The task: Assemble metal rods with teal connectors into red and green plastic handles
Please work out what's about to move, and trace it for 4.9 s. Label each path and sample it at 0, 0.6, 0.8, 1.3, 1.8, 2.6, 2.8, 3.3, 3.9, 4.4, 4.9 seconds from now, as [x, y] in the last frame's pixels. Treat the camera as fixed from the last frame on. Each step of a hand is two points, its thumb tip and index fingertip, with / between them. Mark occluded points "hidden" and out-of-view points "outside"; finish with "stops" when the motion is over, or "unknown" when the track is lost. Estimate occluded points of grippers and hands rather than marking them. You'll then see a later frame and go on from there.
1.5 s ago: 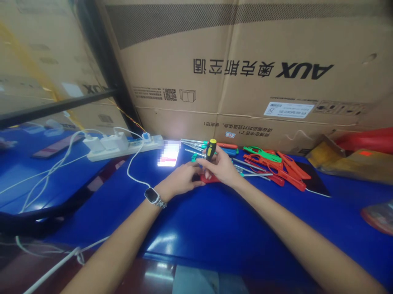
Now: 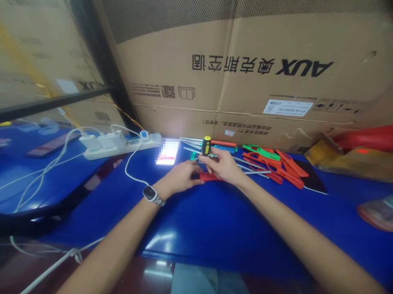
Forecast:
black and yellow screwdriver: [205, 154] [203, 156] [205, 155] [202, 154] [228, 145] [217, 182] [218, 189] stops
assembled red lighter with metal rod: [218, 177] [217, 178] [217, 178] [218, 178] [223, 177] [216, 147] [212, 147] [217, 139] stops
left hand: [203, 183]/[202, 178] [203, 183]/[203, 178] [203, 183]/[203, 177] [203, 183]/[204, 177] [207, 183]/[206, 170] [207, 162]/[205, 157] [207, 162]/[209, 151] [209, 151]/[214, 145] [200, 143]/[206, 137] [209, 158]/[212, 159] [216, 171]/[215, 173]
right hand: [199, 157]/[202, 160] [199, 161]/[200, 163] [195, 160]/[208, 160] [196, 161]/[202, 160] [219, 150]/[221, 152] [211, 184]/[220, 185] [206, 178]/[213, 174] [229, 148]/[224, 142] [226, 142]/[221, 135] [231, 166]/[228, 162] [229, 174]/[226, 163]

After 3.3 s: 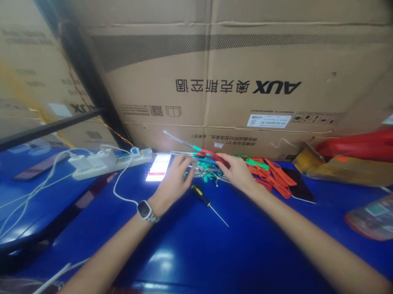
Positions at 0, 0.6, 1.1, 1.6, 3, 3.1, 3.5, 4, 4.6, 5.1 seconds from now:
orange-red plastic handle shell: hidden hidden hidden hidden hidden hidden hidden [241, 179] [229, 188] [204, 184]
red plastic handle shell: hidden hidden hidden hidden hidden hidden hidden [252, 172] [251, 179] [216, 162]
left hand: [196, 167]/[201, 161] [191, 156]/[197, 150] [198, 172]/[201, 173] [205, 185]/[205, 188] [229, 168]/[231, 168] [234, 166]/[236, 166] [236, 162]/[239, 161] [222, 179]/[225, 174] [214, 191]/[215, 184] [191, 188]/[192, 182]
right hand: [217, 162]/[213, 155] [215, 155]/[211, 148] [220, 179]/[217, 175] [218, 187]/[215, 176] [248, 174]/[246, 175] [254, 173]/[251, 175] [262, 168]/[259, 172] [269, 183]/[261, 175] [255, 188]/[250, 176] [218, 168]/[213, 160]

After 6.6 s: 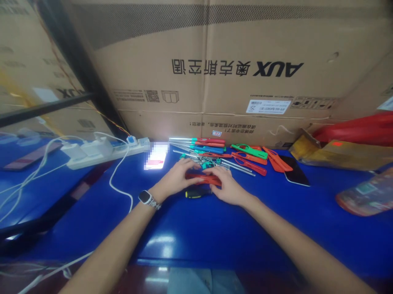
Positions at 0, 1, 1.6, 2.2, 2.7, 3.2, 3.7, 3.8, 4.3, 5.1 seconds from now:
metal rod with teal connector and wires: hidden hidden [193, 136] [192, 138] [191, 145] [191, 151] [191, 149] [190, 150] [190, 149] [188, 145]
left hand: [204, 181]/[202, 171] [187, 154]/[193, 153] [185, 137]/[190, 136] [188, 138]/[191, 137] [188, 145]/[190, 144] [181, 152]/[183, 150] [180, 149]/[182, 149] [181, 150]/[182, 149] [183, 149]/[186, 146] [184, 146]/[184, 144]
right hand: [213, 185]/[204, 174] [206, 157]/[207, 156] [206, 158]/[207, 154] [211, 160]/[211, 157] [196, 165]/[194, 165] [221, 149]/[223, 153] [221, 150]/[222, 150] [219, 152]/[219, 153] [200, 162]/[204, 159] [214, 135]/[214, 144]

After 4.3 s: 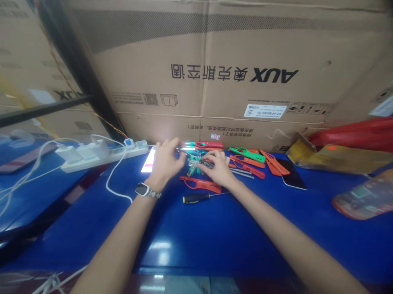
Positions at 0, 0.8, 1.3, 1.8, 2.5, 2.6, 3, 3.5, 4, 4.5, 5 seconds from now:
metal rod with teal connector and wires: [187, 153] [185, 148] [186, 148] [187, 148] [187, 154] [186, 154] [189, 154] [195, 158] [194, 157] [192, 159] [187, 165]
left hand: [181, 152]/[184, 149] [181, 149]/[182, 147] [181, 150]/[182, 150] [182, 149]/[182, 149] [184, 154]/[186, 153] [180, 151]/[182, 150] [183, 149]/[186, 146] [190, 154]/[191, 149] [186, 159]/[188, 158] [188, 159]/[186, 168] [188, 161]/[183, 168]
right hand: [197, 166]/[201, 163] [211, 139]/[212, 148] [212, 144]/[212, 152] [211, 160]/[206, 154] [211, 157]/[208, 151] [214, 157]/[209, 152] [211, 163]/[205, 149] [208, 165]/[208, 161] [206, 168]/[209, 170] [216, 172]/[209, 167] [207, 184]/[206, 179]

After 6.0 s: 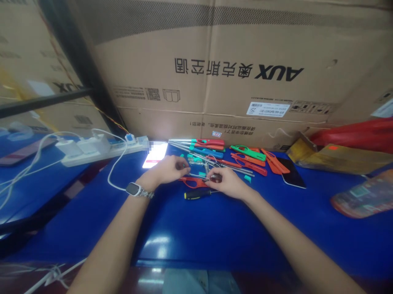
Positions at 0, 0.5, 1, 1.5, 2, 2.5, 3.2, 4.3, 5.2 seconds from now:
red plastic handle shell: [200, 183] [200, 183] [200, 183] [200, 183] [201, 182] [200, 180] [200, 179] [202, 174] [202, 174]
metal rod with teal connector and wires: [184, 173] [175, 174] [168, 176] [170, 173] [167, 172] [166, 173] [165, 172] stops
left hand: [191, 170]/[188, 170] [195, 177]/[193, 171] [198, 181]/[196, 178] [198, 180]/[198, 177] [190, 181]/[192, 183] [192, 182]/[193, 183] [193, 183]/[192, 180] [191, 181]/[192, 179] [193, 177]/[193, 179]
right hand: [206, 183]/[208, 182] [202, 181]/[203, 179] [197, 179]/[199, 179] [199, 172]/[201, 173] [212, 180]/[205, 180] [204, 183]/[202, 184] [204, 181]/[199, 182] [205, 183]/[197, 182] [206, 181]/[197, 177]

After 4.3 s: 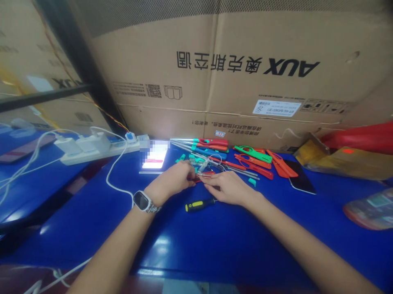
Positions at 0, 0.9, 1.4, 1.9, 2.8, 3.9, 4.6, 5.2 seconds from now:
left hand: [192, 183]/[193, 181] [194, 179]/[195, 180] [190, 177]/[193, 179] [190, 181]/[191, 182] [196, 176]/[194, 180] [199, 179]/[200, 180] [200, 179]/[201, 180] [185, 169]/[188, 169]
right hand: [207, 185]/[199, 184] [208, 183]/[198, 179] [208, 185]/[199, 177] [204, 186]/[197, 178] [205, 184]/[201, 175] [209, 174]/[206, 171] [212, 174]/[210, 177] [211, 178]/[206, 172]

